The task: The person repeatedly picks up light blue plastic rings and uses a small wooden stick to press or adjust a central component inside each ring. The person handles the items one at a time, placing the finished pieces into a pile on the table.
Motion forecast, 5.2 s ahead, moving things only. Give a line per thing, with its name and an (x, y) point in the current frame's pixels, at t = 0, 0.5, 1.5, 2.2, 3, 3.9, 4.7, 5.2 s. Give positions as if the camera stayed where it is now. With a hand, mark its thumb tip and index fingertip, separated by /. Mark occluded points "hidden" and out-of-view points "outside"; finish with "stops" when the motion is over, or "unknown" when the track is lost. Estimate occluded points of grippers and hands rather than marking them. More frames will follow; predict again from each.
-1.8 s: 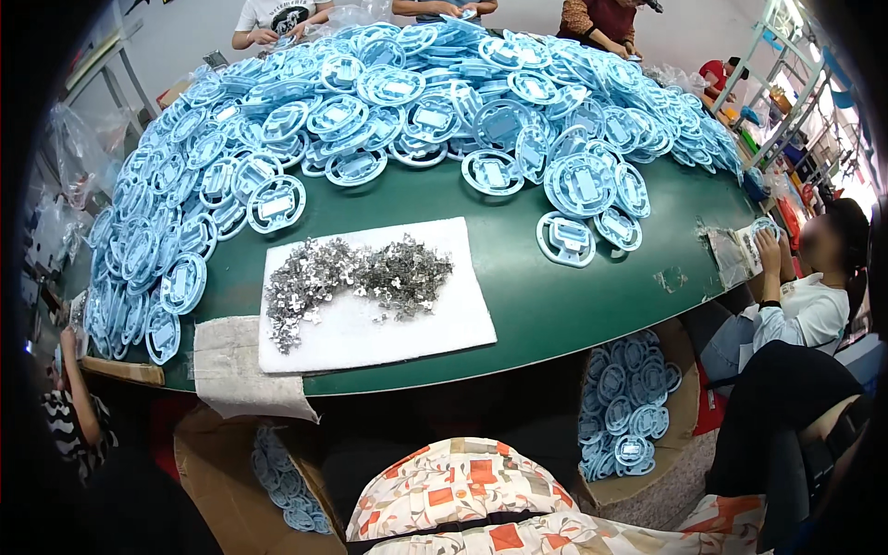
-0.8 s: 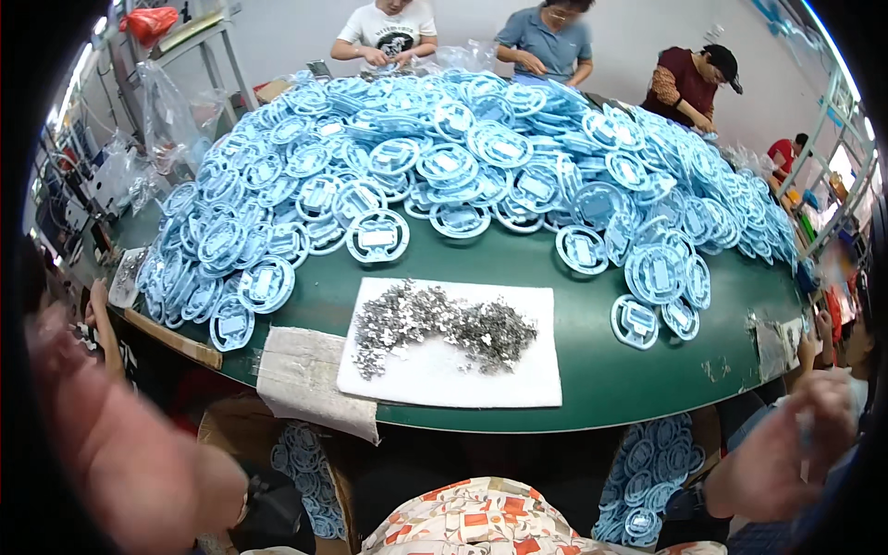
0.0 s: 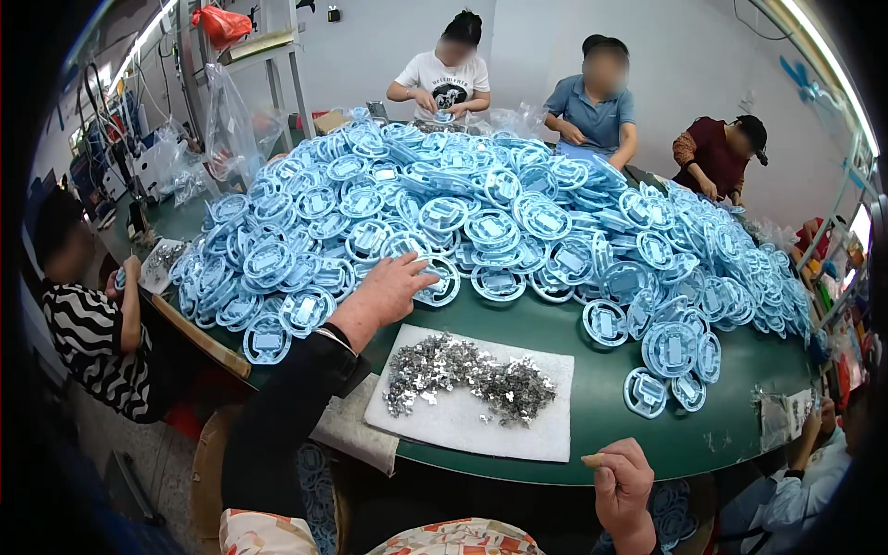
light blue plastic ring: (434, 282) (466, 294) (485, 487) (453, 476) (457, 454) (454, 435) (463, 417) (482, 434)
thin stick tool: hidden hidden (499, 421) (477, 393) (501, 355) (510, 353) (527, 433) (555, 425)
left hand: (413, 289)/(429, 279) (436, 286)/(450, 294) (473, 462)/(487, 461) (436, 445)/(453, 450) (442, 427)/(457, 424) (445, 387)/(456, 393) (421, 384)/(440, 382) (455, 426)/(460, 415)
right hand: (596, 464)/(589, 461) (575, 445)/(574, 434) (492, 429)/(490, 418) (473, 386)/(474, 380) (469, 383)/(474, 388) (474, 383)/(478, 389) (492, 451)/(491, 448) (523, 447)/(520, 446)

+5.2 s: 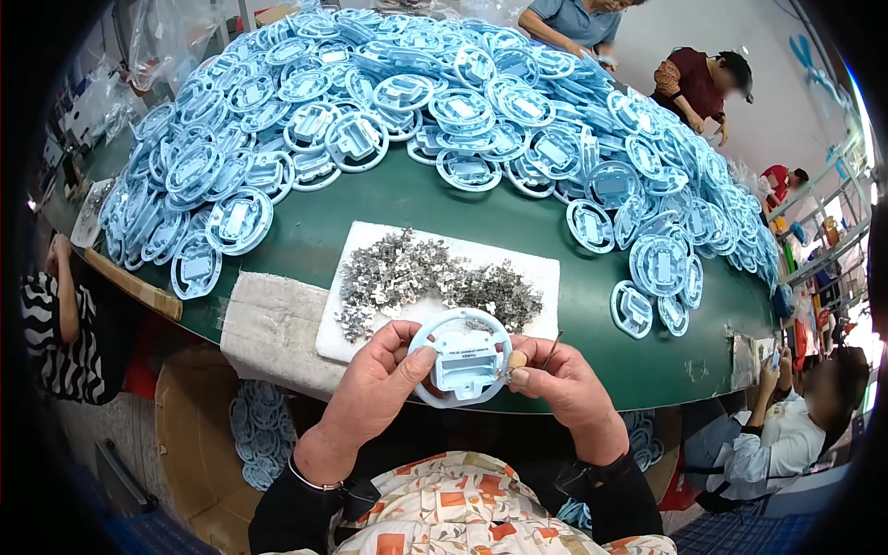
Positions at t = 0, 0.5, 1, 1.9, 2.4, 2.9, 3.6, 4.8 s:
light blue plastic ring: (461, 358) (459, 378) (453, 378) (454, 379) (453, 378) (450, 381) (465, 384) (511, 408)
thin stick tool: (552, 347) (526, 346) (495, 357) (500, 373) (490, 374) (501, 364) (518, 349) (552, 354)
left hand: (431, 353)/(433, 336) (456, 379)/(453, 341) (451, 372)/(446, 343) (447, 370)/(443, 341) (448, 370)/(444, 341) (445, 372)/(442, 344) (428, 355)/(429, 317) (482, 386)/(503, 353)
right hand: (515, 374)/(510, 373) (512, 370)/(512, 367) (488, 364)/(489, 353) (497, 378)/(483, 338) (507, 381)/(482, 352) (507, 379)/(479, 356) (516, 371)/(506, 345) (546, 377)/(525, 356)

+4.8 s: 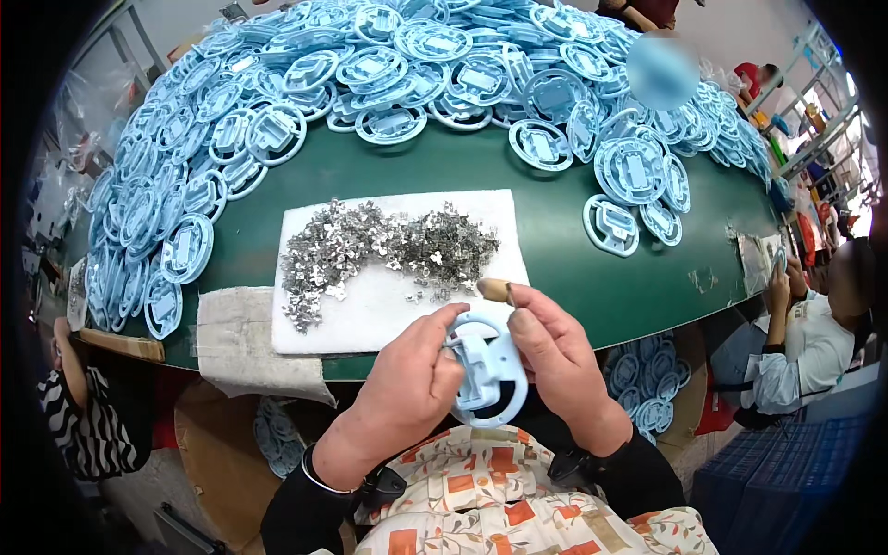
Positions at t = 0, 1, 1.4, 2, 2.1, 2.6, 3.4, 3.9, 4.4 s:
light blue plastic ring: (481, 369) (452, 355) (396, 371) (396, 383) (394, 384) (391, 373) (401, 342) (407, 339) (410, 341)
thin stick tool: (511, 297) hidden hidden (336, 298) (347, 292) (346, 285) (418, 282) (470, 280) (439, 298)
left hand: (440, 351)/(459, 308) (406, 351)/(412, 309) (381, 342)/(394, 342) (389, 358)/(395, 356) (388, 358)/(396, 357) (375, 341)/(389, 342) (396, 334)/(401, 306) (403, 336)/(399, 302) (407, 338)/(401, 303)
right hand: (507, 326)/(481, 307) (491, 389)/(487, 378) (477, 337)/(467, 325) (358, 304)/(362, 293) (356, 298)/(363, 289) (356, 289)/(361, 280) (455, 330)/(448, 319) (451, 316)/(451, 313) (426, 321)/(429, 312)

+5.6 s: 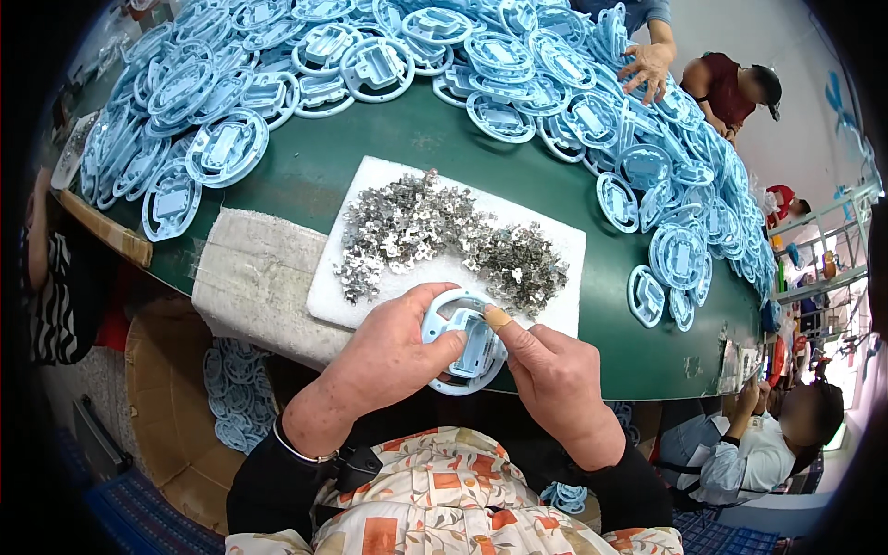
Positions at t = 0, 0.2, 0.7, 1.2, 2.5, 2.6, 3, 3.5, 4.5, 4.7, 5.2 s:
light blue plastic ring: (465, 341) (463, 341) (474, 338) (476, 336) (457, 363) (458, 363) (459, 353) stops
thin stick tool: hidden hidden hidden hidden (515, 301) (517, 292) (519, 316) (493, 339) hidden hidden hidden
left hand: (457, 335)/(456, 293) (458, 335)/(459, 294) (469, 333)/(468, 296) (472, 330)/(468, 292) (477, 334)/(473, 332) (476, 335)/(473, 333) (453, 309)/(462, 298) (444, 305)/(456, 290) (463, 340)/(456, 294) (462, 342)/(455, 292) (466, 348)/(452, 295)
right hand: (508, 357)/(485, 313) (504, 355)/(481, 314) (506, 335)/(510, 311) (509, 332)/(507, 324) (496, 326)/(493, 326) (499, 327)/(494, 331) (491, 332)/(491, 328) (489, 347)/(486, 322) (516, 358)/(497, 322) (520, 359)/(497, 323) (525, 366)/(503, 329)

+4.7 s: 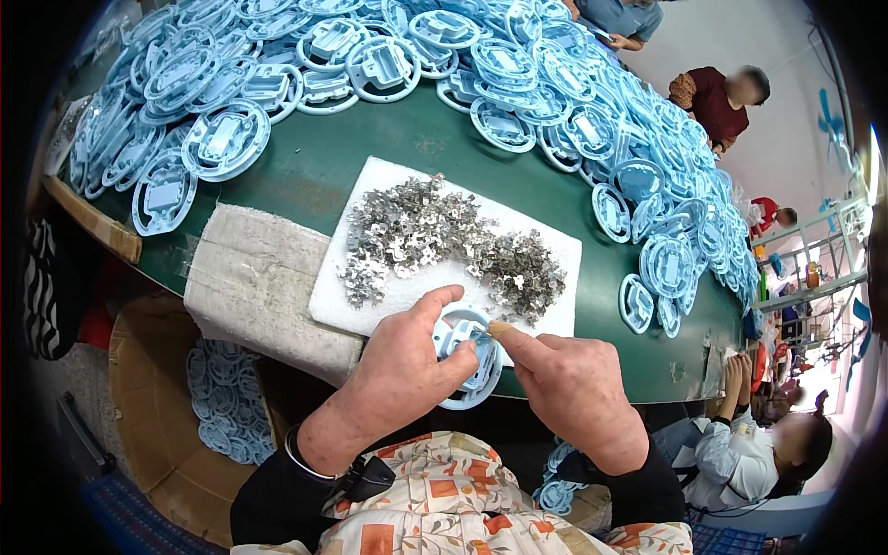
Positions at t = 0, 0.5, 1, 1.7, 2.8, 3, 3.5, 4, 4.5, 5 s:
light blue plastic ring: (463, 357) (463, 358) (460, 354) (506, 384) (414, 357) (441, 363) (457, 364) (459, 378) (497, 383) (484, 390)
thin stick tool: hidden hidden (487, 330) (572, 331) (572, 338) (546, 333) (538, 325) (554, 315) (566, 309) (538, 325)
left hand: (465, 348)/(456, 298) (469, 354)/(454, 301) (464, 347)/(455, 297) (483, 365)/(511, 322) (400, 322)/(455, 307) (410, 344)/(427, 294) (423, 345)/(441, 304) (444, 342)/(466, 323) (526, 339)/(516, 339) (504, 346)/(493, 355)
right hand: (521, 364)/(500, 329) (526, 371)/(505, 335) (519, 353)/(527, 338) (563, 359)/(540, 348) (555, 354)/(558, 342) (545, 340)/(549, 327) (536, 335)/(541, 321) (538, 333)/(544, 328) (549, 334)/(542, 323) (540, 335)/(544, 322)

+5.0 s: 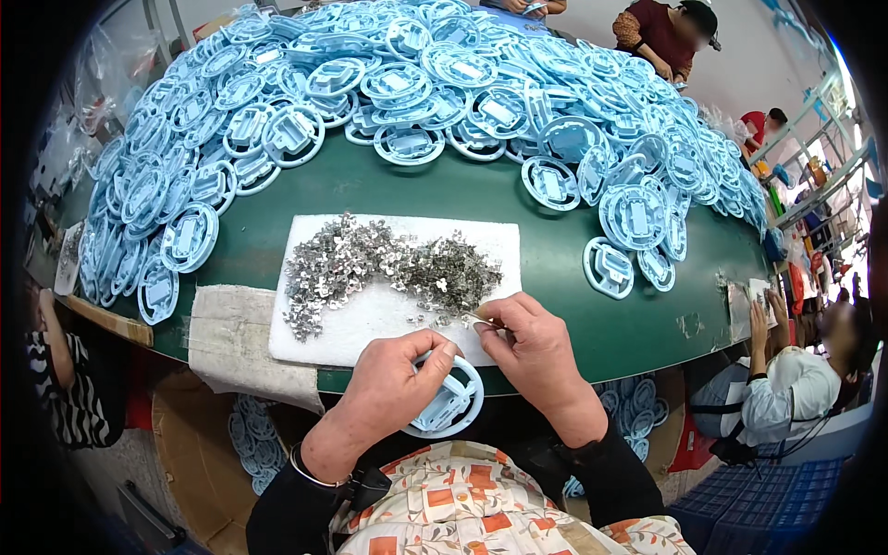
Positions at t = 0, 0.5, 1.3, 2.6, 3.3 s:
light blue plastic ring: (441, 394) (446, 390) (442, 382) (451, 386) (417, 374)
thin stick tool: (481, 321) (481, 324) (479, 361) (506, 341) (495, 352)
left hand: (447, 349)/(446, 359) (461, 350)/(454, 348) (433, 331)/(446, 331) (432, 338)/(452, 333) (408, 346)/(460, 347)
right hand: (487, 330)/(485, 316) (481, 340)/(482, 329) (481, 369)/(484, 360) (481, 360)/(470, 359) (460, 372)/(466, 340)

